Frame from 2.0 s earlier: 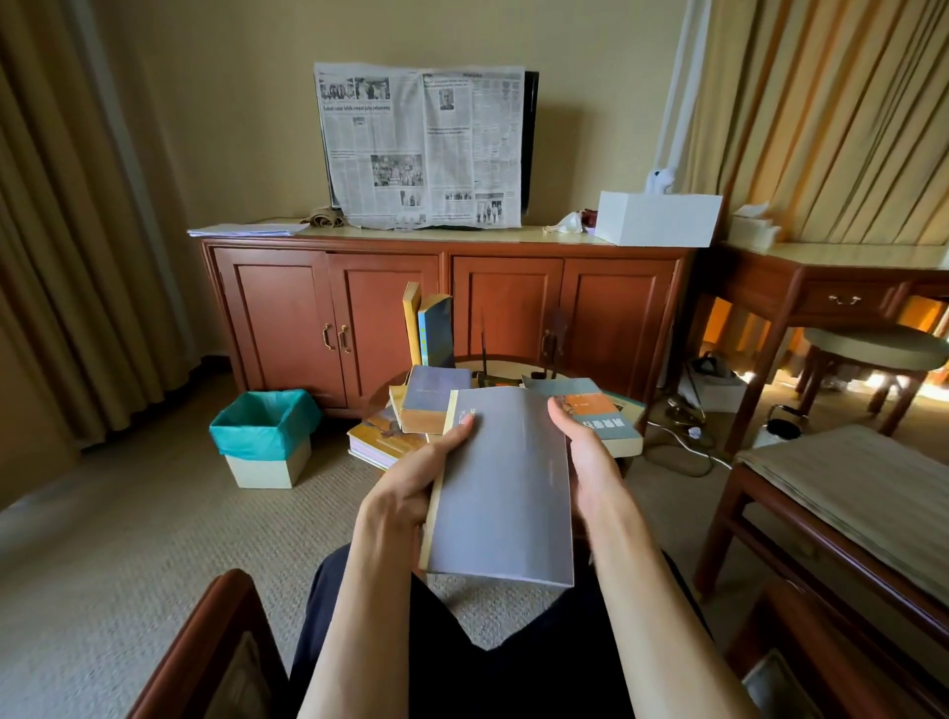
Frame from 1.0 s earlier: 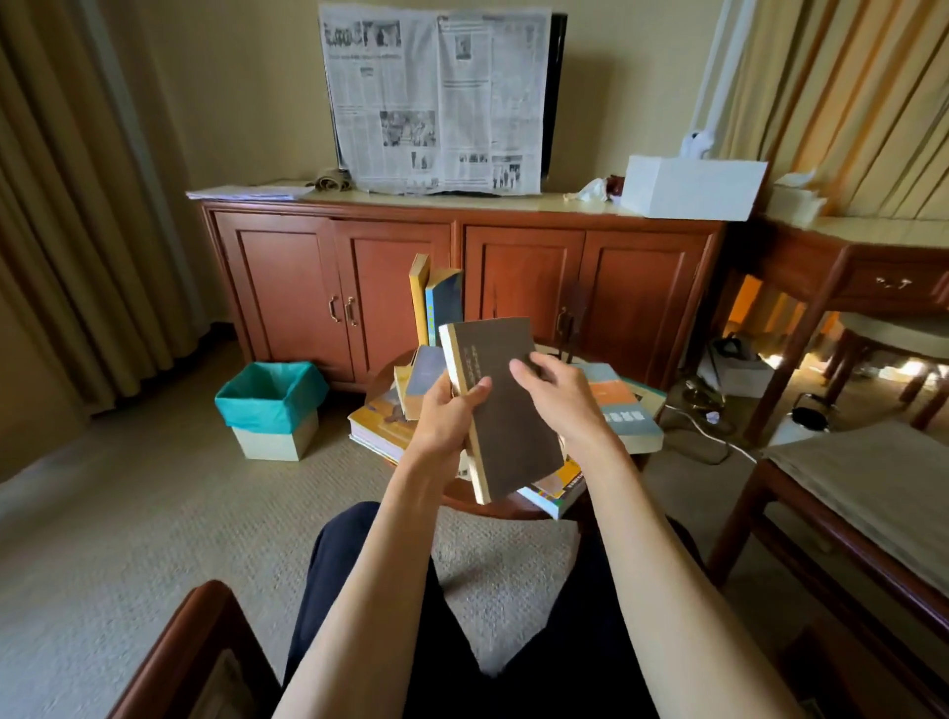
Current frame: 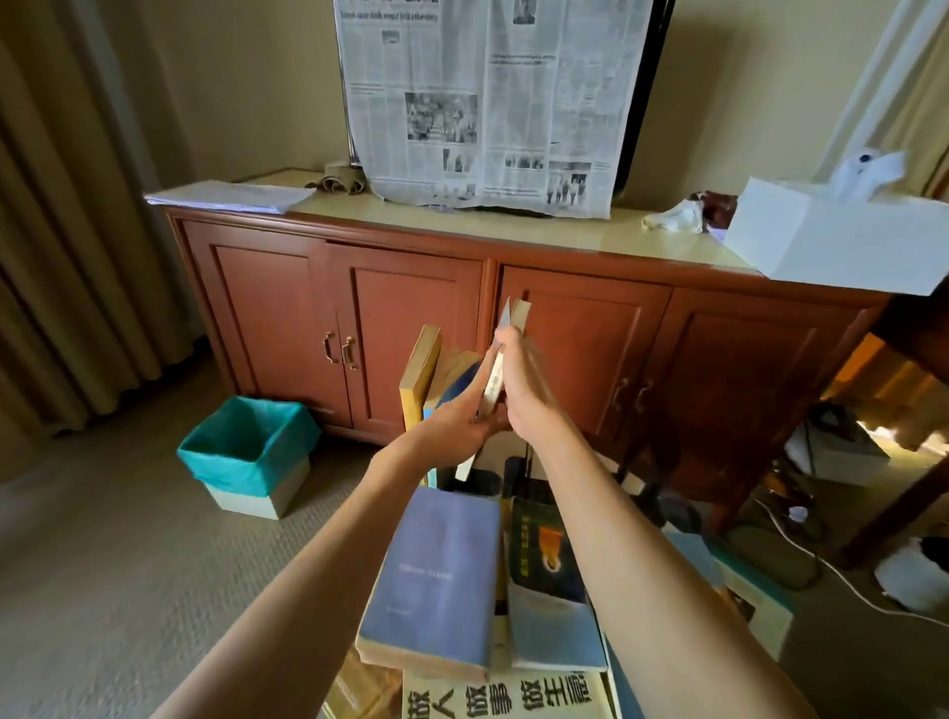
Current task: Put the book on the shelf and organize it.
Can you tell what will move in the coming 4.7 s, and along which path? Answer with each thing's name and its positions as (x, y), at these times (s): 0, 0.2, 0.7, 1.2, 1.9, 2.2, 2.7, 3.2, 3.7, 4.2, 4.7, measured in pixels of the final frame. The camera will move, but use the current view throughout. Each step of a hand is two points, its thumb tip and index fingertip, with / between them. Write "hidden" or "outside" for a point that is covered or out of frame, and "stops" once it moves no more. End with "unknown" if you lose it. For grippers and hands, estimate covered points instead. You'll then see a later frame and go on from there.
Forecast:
gray-brown book with cream spine: (495, 383) (478, 382) (445, 382) (435, 416) stops
thick lavender-blue book: (434, 578) (434, 578) (434, 578) (437, 569) (424, 602) (448, 579) (492, 418) (457, 419) (454, 423) (454, 480) (454, 480)
thin yellow book with dark blue spine: (401, 570) (401, 570) (401, 570) (401, 570) (401, 570) (401, 570) (401, 570) (401, 570) (401, 570) (423, 564) (427, 545)
left hand: (507, 416)/(499, 350) (474, 430)/(475, 402) (432, 449)/(423, 450) (431, 523)/(385, 499) (415, 539)/(380, 556) (457, 488)/(424, 484) (475, 409)/(474, 393) (432, 455)/(441, 420) (440, 472)/(441, 418) (405, 552)/(372, 530) (400, 546)/(379, 520)
right hand: (493, 332)/(485, 344) (471, 361)/(469, 365) (421, 389)/(432, 377) (447, 432)/(475, 421) (468, 657)/(454, 564) (420, 605)/(501, 515) (454, 446)/(490, 424) (450, 468)/(460, 450) (460, 472)/(473, 458) (434, 549)/(464, 499) (411, 606)/(441, 523)

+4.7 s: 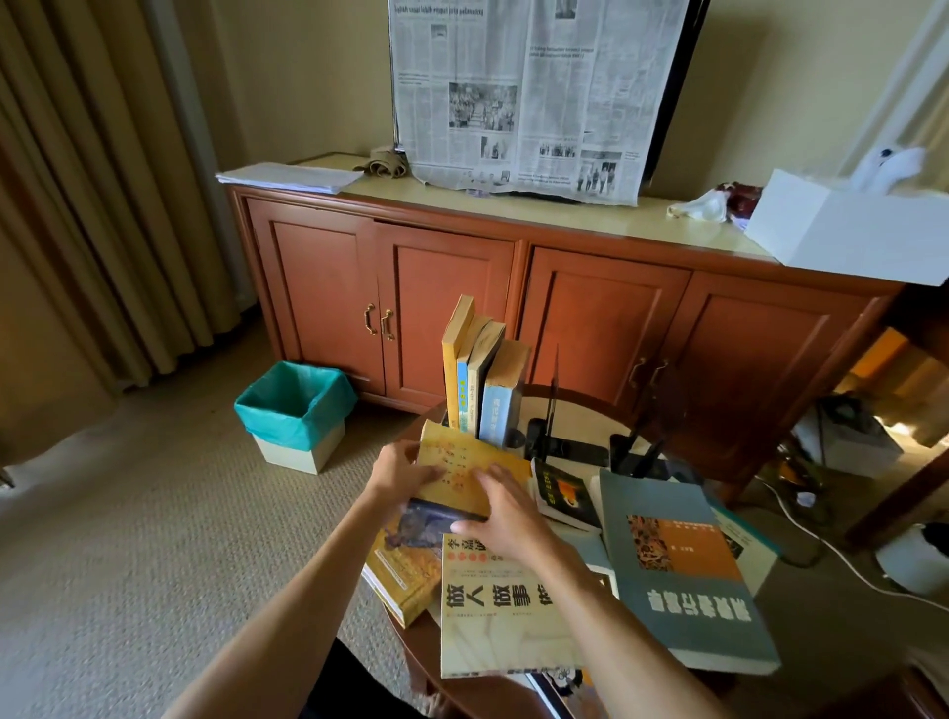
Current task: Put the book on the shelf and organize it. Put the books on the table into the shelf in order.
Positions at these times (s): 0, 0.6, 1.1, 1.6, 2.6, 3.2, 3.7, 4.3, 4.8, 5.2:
thin yellow book with dark blue spine: (466, 474) (529, 424) (537, 379) (524, 380) (543, 410) stops
yellow and purple patterned book: (406, 560) (406, 560) (406, 560) (406, 560) (428, 521) (427, 487) (563, 480) (596, 391) (580, 391) (566, 394)
left hand: (442, 477)/(423, 457) (547, 437)/(528, 400) (540, 401)/(542, 399) (538, 371)/(513, 386) (426, 515)/(374, 503) (437, 422)/(404, 431) (657, 381)/(584, 390) (611, 364)/(579, 367) (601, 365)/(562, 367) (578, 355)/(547, 348)
right hand: (452, 521)/(477, 461) (498, 474)/(532, 423) (508, 430)/(522, 402) (496, 433)/(515, 402) (470, 516)/(470, 490) (436, 541)/(459, 446) (534, 470)/(593, 443) (560, 427)/(575, 422) (549, 420)/(563, 419) (541, 426)/(555, 414)

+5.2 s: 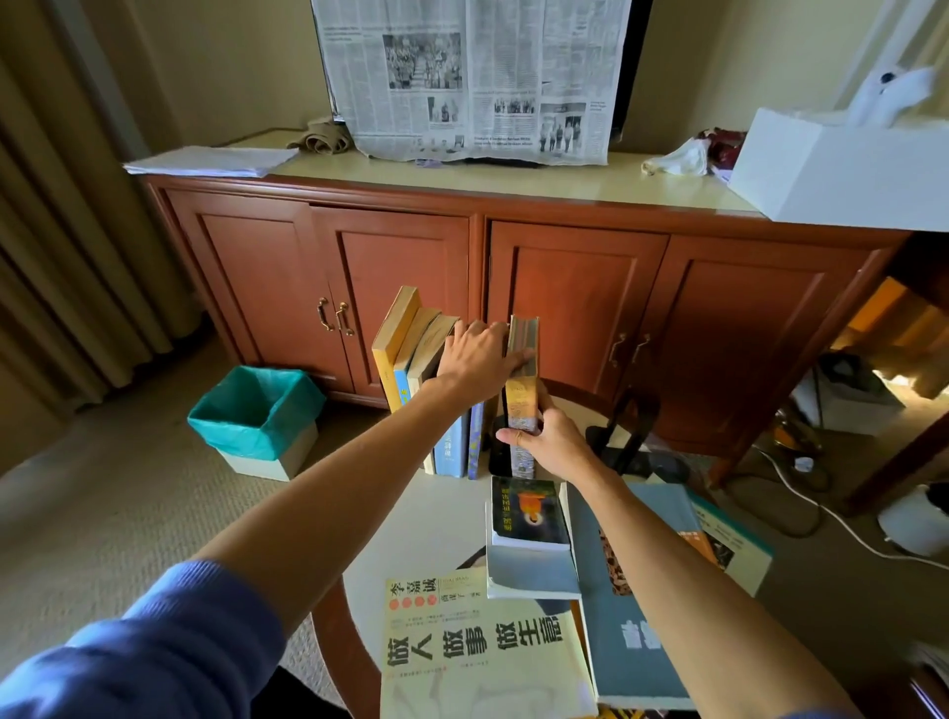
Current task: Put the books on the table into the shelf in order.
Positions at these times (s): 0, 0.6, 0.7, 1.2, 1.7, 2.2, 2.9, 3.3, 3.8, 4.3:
thick teal and orange book: (641, 593) (660, 597) (662, 597) (679, 628) (720, 684) (737, 690) (628, 446) (579, 381) (557, 381) (555, 390)
left hand: (532, 349)/(499, 342) (606, 586)/(578, 577) (632, 629)/(592, 581) outside/(630, 622) outside/(682, 642) (674, 685)/(669, 579) (656, 367)/(618, 366) (633, 349)/(578, 350) (574, 338)/(540, 328) (575, 356)/(542, 327)
right hand: (496, 435)/(515, 416) (636, 552)/(628, 524) (648, 585)/(642, 548) (670, 637)/(683, 583) outside/(737, 670) outside/(782, 665) (642, 412)/(649, 445) (555, 362)/(588, 350) (531, 378)/(544, 373) (537, 396)/(547, 376)

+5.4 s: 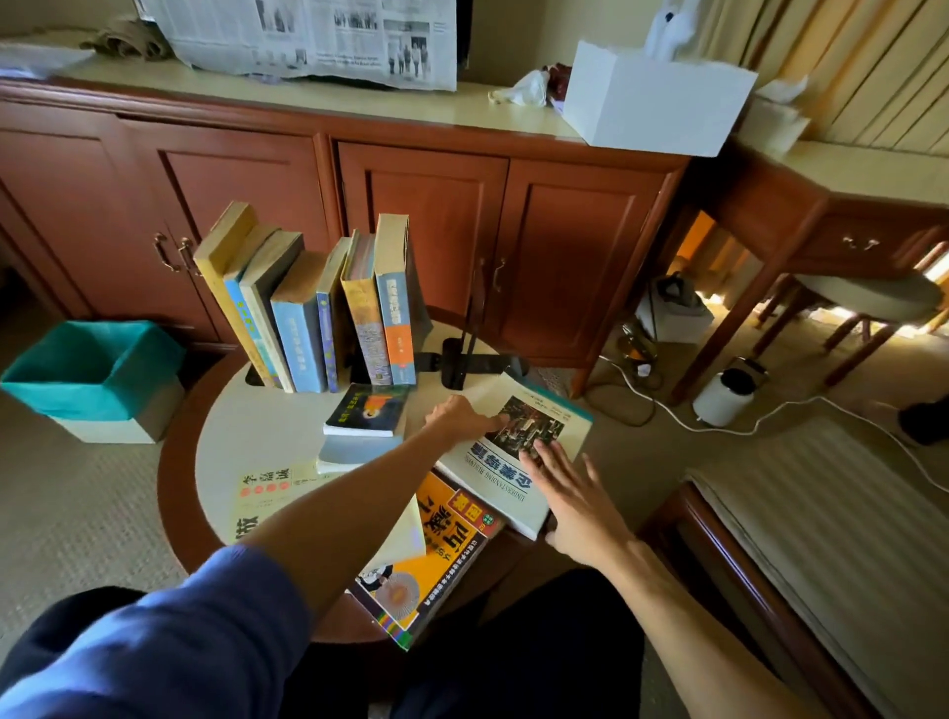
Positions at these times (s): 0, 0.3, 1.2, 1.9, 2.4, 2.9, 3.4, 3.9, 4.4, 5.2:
white book with turquoise band: (516, 448) (536, 458) (436, 270) (415, 296) (407, 303) stops
cream book with large black Chinese title: (311, 511) (311, 511) (311, 511) (311, 511) (311, 511) (334, 524) (309, 531) (310, 510) (320, 421) (446, 255)
small green Buddha booklet: (368, 409) (368, 409) (368, 409) (368, 409) (368, 409) (359, 402) (294, 406) (305, 418) stops
thin light blue booklet: (356, 449) (356, 449) (356, 449) (356, 449) (356, 449) (323, 446) (205, 450) (194, 449) stops
left hand: (513, 419)/(462, 415) (511, 435)/(490, 423) (457, 208)/(426, 187) (421, 280)/(433, 223) (380, 301)/(396, 289) (295, 477)/(280, 481) (277, 487)/(264, 488) (283, 465)/(271, 464) (342, 331)/(331, 362) (453, 215)/(455, 252)
right hand: (549, 527)/(530, 446) (567, 530)/(539, 466) (419, 289)/(443, 291) (407, 315)/(415, 320) (391, 390)/(413, 384) (343, 416)/(369, 404) (275, 448)/(283, 438) (320, 502)/(334, 428) (308, 499)/(342, 405) (430, 322)/(444, 286)

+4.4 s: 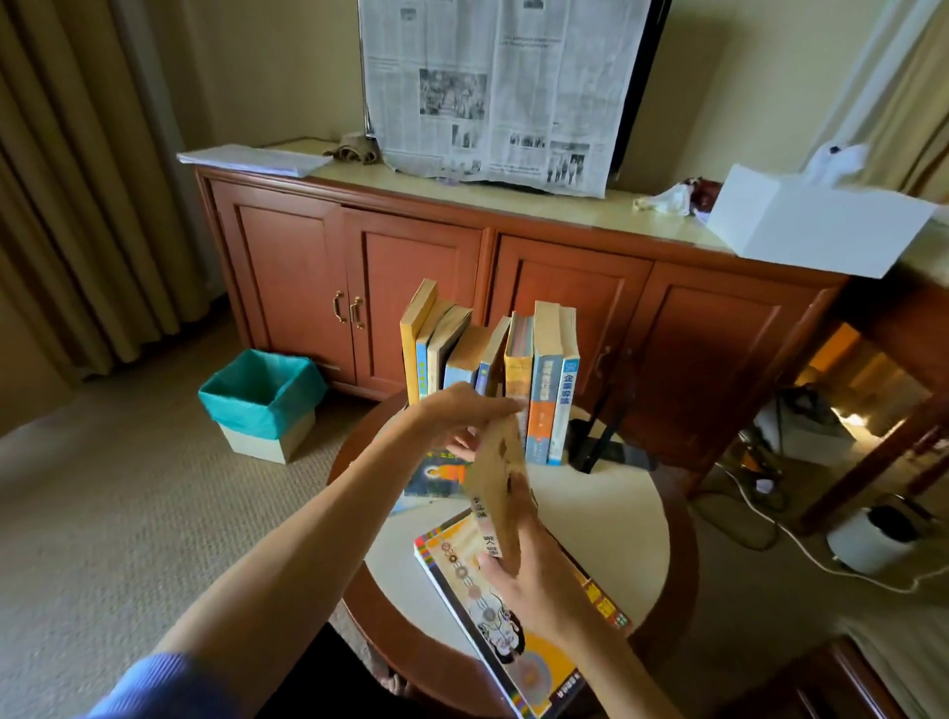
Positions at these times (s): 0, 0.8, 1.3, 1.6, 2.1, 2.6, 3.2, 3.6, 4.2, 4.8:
cream book with large black Chinese title: (497, 482) (629, 352) (584, 383) (581, 396) (581, 396) (581, 396) (580, 391) (579, 409) (604, 278) (488, 293)
large orange-yellow illustrated book: (512, 615) (512, 615) (512, 615) (512, 615) (521, 604) (523, 574) (539, 589) (520, 586) stops
left hand: (521, 403)/(500, 427) (640, 318)/(633, 349) (602, 377)/(603, 381) (610, 368)/(615, 368) (493, 555)/(463, 520) (490, 542)/(469, 511) (503, 545)/(475, 522) (502, 460)/(487, 448) (471, 365)/(484, 351) (445, 377)/(460, 371)
right hand: (473, 552)/(512, 469) (593, 406)/(608, 375) (566, 414)/(572, 405) (556, 463)/(564, 441) (514, 553)/(551, 535) (518, 514)/(530, 502) (556, 405)/(582, 381) (571, 408)/(581, 406) (614, 263)/(624, 278) (473, 289)/(493, 286)

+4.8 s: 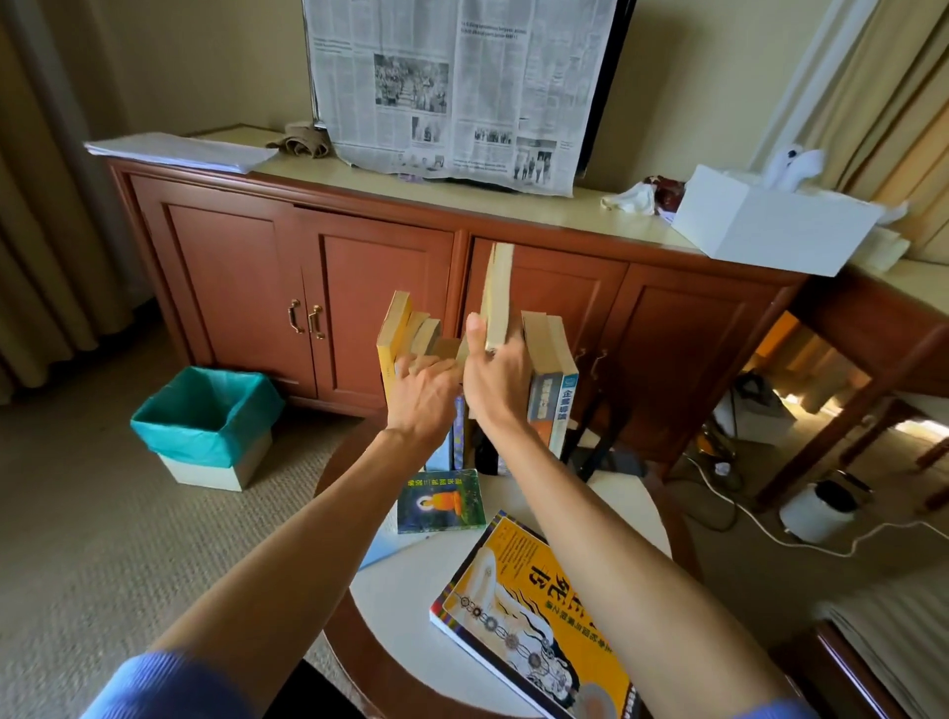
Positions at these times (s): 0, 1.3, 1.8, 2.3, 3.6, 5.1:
cream book with large black Chinese title: (495, 319) (473, 396) stops
large orange-yellow illustrated book: (534, 623) (534, 623) (534, 623) (550, 634) (612, 497) (602, 397)
left hand: (437, 404)/(452, 396) (457, 375)/(472, 351) (459, 387)/(465, 359) (516, 600)/(472, 522) (577, 557)/(579, 494) (582, 443)/(587, 408)
right hand: (475, 312)/(491, 305) (473, 460)/(474, 448) (471, 462)/(471, 447) (521, 574)/(551, 559) (651, 444)/(659, 441) (592, 362)/(594, 324)

